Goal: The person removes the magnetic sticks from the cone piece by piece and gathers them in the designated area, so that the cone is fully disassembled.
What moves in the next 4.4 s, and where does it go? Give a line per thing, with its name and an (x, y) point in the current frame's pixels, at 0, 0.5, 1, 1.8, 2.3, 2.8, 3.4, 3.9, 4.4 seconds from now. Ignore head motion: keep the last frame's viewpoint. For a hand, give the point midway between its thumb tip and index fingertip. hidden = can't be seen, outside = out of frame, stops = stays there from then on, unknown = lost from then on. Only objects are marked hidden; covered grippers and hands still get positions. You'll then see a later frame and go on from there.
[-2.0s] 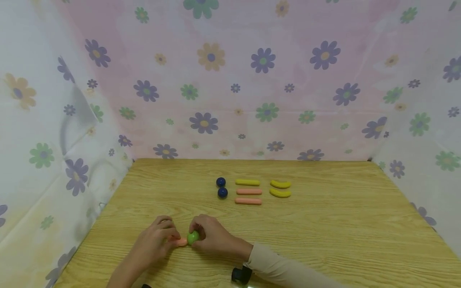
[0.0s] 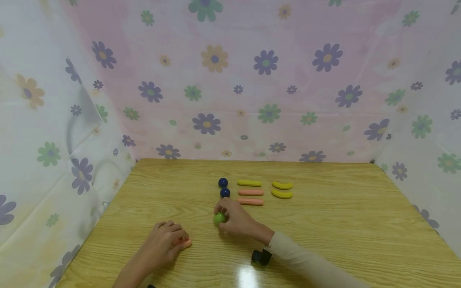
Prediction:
green ball: (220, 218) (220, 211) (220, 207) stops
curved pink magnetic stick: (184, 243) (183, 242) (183, 243) (184, 242) (184, 243) (187, 245) (196, 245) (203, 253) (213, 252)
green ball: hidden hidden hidden hidden hidden hidden (178, 244) (189, 245) (196, 246)
left hand: (193, 245) (193, 245) (193, 245) (193, 245) (194, 245) (196, 247) (193, 250) (196, 250) (204, 250)
right hand: (221, 220) (220, 212) (221, 208) (224, 206) (225, 206) (230, 209) (218, 239) (211, 255) (219, 253)

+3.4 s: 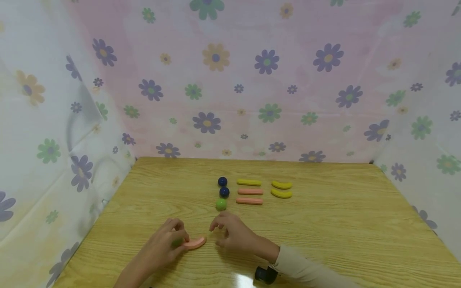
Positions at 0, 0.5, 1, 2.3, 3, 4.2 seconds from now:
curved pink magnetic stick: (195, 244) (203, 252) (213, 251) (267, 221) (283, 212) (284, 206)
green ball: (177, 242) (188, 243) (195, 245) (193, 203) (199, 186) (205, 179)
left hand: (192, 248) (195, 249) (203, 249) (198, 202) (204, 186) (210, 178)
right hand: (217, 238) (210, 253) (218, 252) (273, 223) (290, 214) (292, 208)

